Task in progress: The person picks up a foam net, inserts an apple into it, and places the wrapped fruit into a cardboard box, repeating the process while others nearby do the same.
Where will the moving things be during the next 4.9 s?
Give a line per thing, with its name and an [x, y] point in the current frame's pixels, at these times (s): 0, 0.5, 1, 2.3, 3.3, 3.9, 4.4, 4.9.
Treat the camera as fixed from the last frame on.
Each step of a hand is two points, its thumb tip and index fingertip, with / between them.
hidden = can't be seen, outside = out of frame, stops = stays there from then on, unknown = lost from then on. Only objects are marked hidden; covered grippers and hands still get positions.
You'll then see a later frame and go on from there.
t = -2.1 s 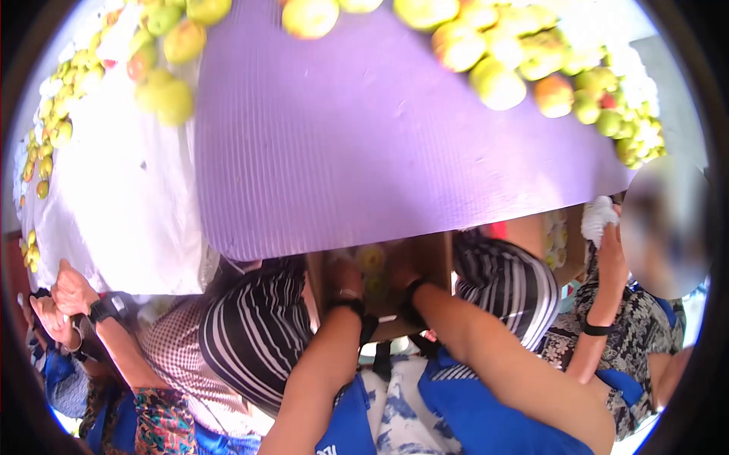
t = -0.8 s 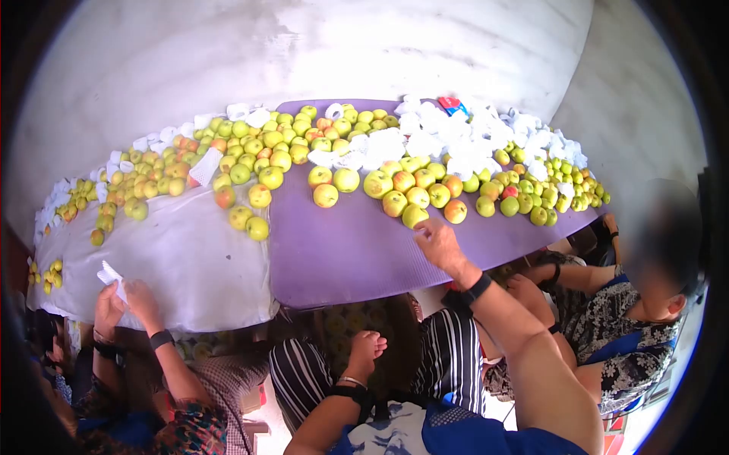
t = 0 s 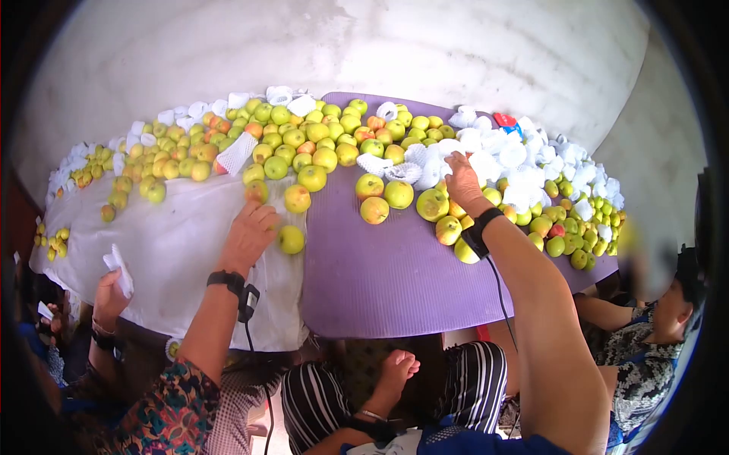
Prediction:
white foam net: [440, 163] [417, 353] [409, 382] [393, 381] [397, 378] [397, 381] [405, 389] [402, 389]
left hand: [411, 356]/[413, 356] [386, 359]/[393, 351] [401, 380]/[406, 368] [398, 382]/[398, 369] [400, 389]/[403, 407] [402, 394]/[397, 412] [398, 390]/[404, 389] [395, 392]/[395, 391]
right hand: [449, 176]/[447, 164] [434, 348]/[441, 337] [428, 374]/[421, 371] [397, 405]/[389, 389] [381, 401]/[382, 394] [377, 393]/[378, 389] [394, 396]/[399, 389] [399, 397]/[407, 384]

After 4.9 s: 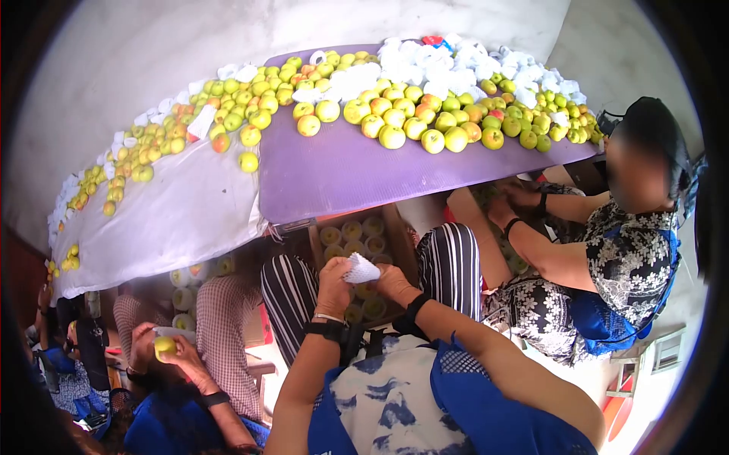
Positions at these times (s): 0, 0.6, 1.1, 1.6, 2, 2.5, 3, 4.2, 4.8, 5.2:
white foam net: [361, 268] [364, 267] [364, 264] [363, 261] [350, 260] [350, 259] [351, 261] [356, 253] stops
yellow-green apple: [433, 141] [431, 140] [432, 140] [407, 180] [371, 243] [363, 256] [363, 263] [360, 260] [360, 256] [356, 255]
right hand: [365, 282]/[373, 271] [425, 153]/[437, 130] [421, 147]/[434, 131] [421, 178]/[404, 175] [379, 245]/[365, 235] [371, 254]/[358, 251] [365, 266]/[360, 259] [364, 274]/[359, 244] [376, 250]/[375, 246] [371, 255]/[371, 247]

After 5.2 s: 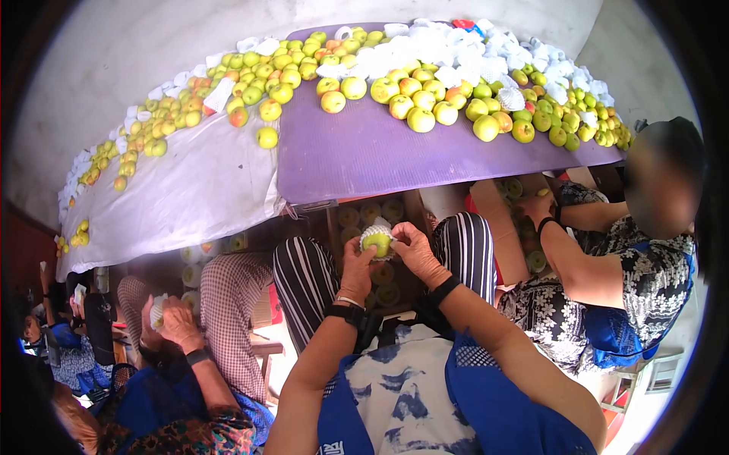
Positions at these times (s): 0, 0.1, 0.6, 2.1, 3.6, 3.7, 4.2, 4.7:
white foam net: [376, 237] [376, 237] [370, 236] [384, 242] [376, 242] [379, 243] [391, 255] [384, 245]
yellow-green apple: [376, 242] [376, 243] [370, 242] [381, 248] [376, 243] [379, 244] [393, 253] [385, 240]
left hand: [373, 247]/[364, 238] [375, 248]/[365, 239] [370, 245]/[361, 238] [377, 245]/[373, 234] [361, 240]/[368, 227] [370, 242]/[372, 227] [383, 251]/[386, 233] [366, 243]/[372, 226]
right hand: [392, 244]/[393, 235] [393, 244]/[393, 236] [388, 251]/[385, 240] [391, 237]/[389, 228] [394, 241]/[398, 224] [395, 239]/[396, 222] [399, 227]/[395, 233] [403, 226]/[392, 225]

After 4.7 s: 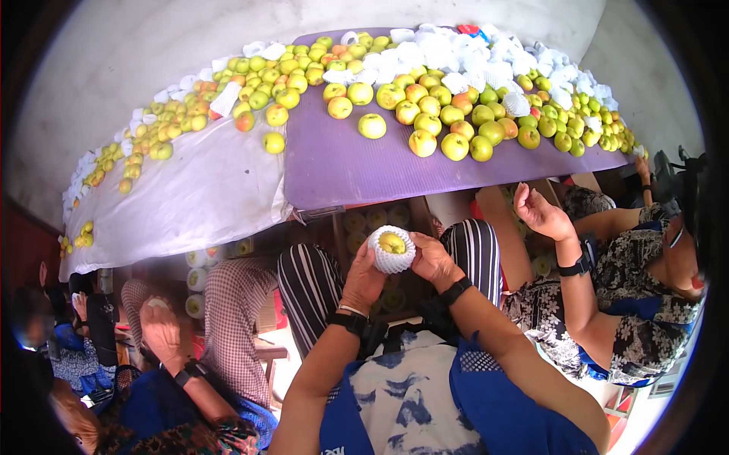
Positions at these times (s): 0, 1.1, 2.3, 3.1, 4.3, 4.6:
white foam net: [391, 251] [383, 248] [389, 254] [412, 278] [413, 275] [403, 252]
yellow-green apple: [392, 247] [383, 247] [391, 253] [412, 278] [413, 275] [403, 252]
left hand: [373, 249]/[379, 233] [377, 249]/[379, 236] [378, 254]/[368, 245] [365, 245]/[366, 242] [376, 245]/[378, 243] [366, 244]/[373, 245]
right hand: [410, 232]/[399, 231] [401, 247]/[398, 235] [396, 254]/[387, 241] [407, 273]/[411, 270] [400, 269]/[405, 264] [395, 255]/[396, 258]

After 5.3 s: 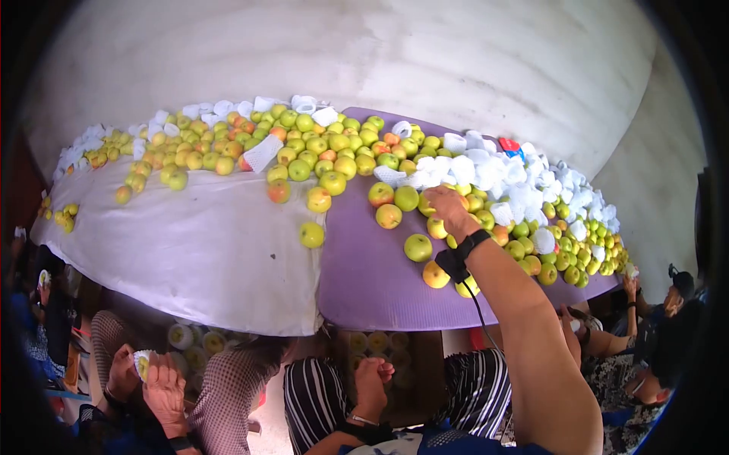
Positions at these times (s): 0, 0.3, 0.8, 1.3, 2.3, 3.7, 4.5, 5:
white foam net: [424, 179] [419, 173] [429, 176] [407, 364] [411, 381] [400, 386] [394, 390] [398, 374]
left hand: [375, 361]/[381, 362] [379, 353]/[384, 354] [385, 356]/[388, 357] [397, 373]/[389, 362] [398, 382]/[402, 377] [398, 377]/[396, 370] [396, 374]/[395, 373] [405, 378]/[406, 397]
right hand: [424, 199]/[422, 196] [409, 184]/[407, 176] [449, 193]/[443, 190] [424, 371]/[423, 366] [427, 367]/[418, 361] [399, 401]/[394, 373] [391, 413]/[391, 408] [377, 400]/[378, 391]

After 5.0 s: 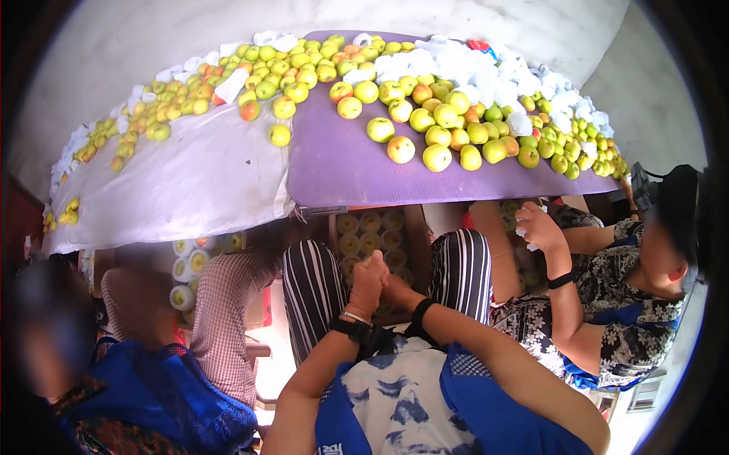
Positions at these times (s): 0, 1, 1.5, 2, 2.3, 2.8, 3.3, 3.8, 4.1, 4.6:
white foam net: [377, 256] [384, 270] [386, 263] [377, 259] [380, 260] [376, 260] stops
yellow-green apple with red blush: [437, 157] [437, 157] [437, 157] [437, 157] [435, 158] [443, 178] [437, 221] [405, 251] [398, 255] [392, 260]
left hand: [376, 251]/[382, 274] [344, 238]/[367, 250] [383, 267]/[385, 257] [365, 252]/[364, 251] [369, 255]/[368, 254] [367, 256]/[366, 254] [368, 257]/[365, 255] [368, 257]/[363, 257] [368, 258]/[363, 259] [376, 258]/[369, 260]
right hand: [366, 293]/[366, 284] [371, 281]/[373, 277] [380, 279]/[387, 276] [422, 212]/[434, 196] [431, 149]/[453, 151] [456, 178]/[441, 176] [452, 236]/[434, 202] [417, 255]/[400, 238] [410, 256]/[393, 244] [406, 256]/[387, 250]

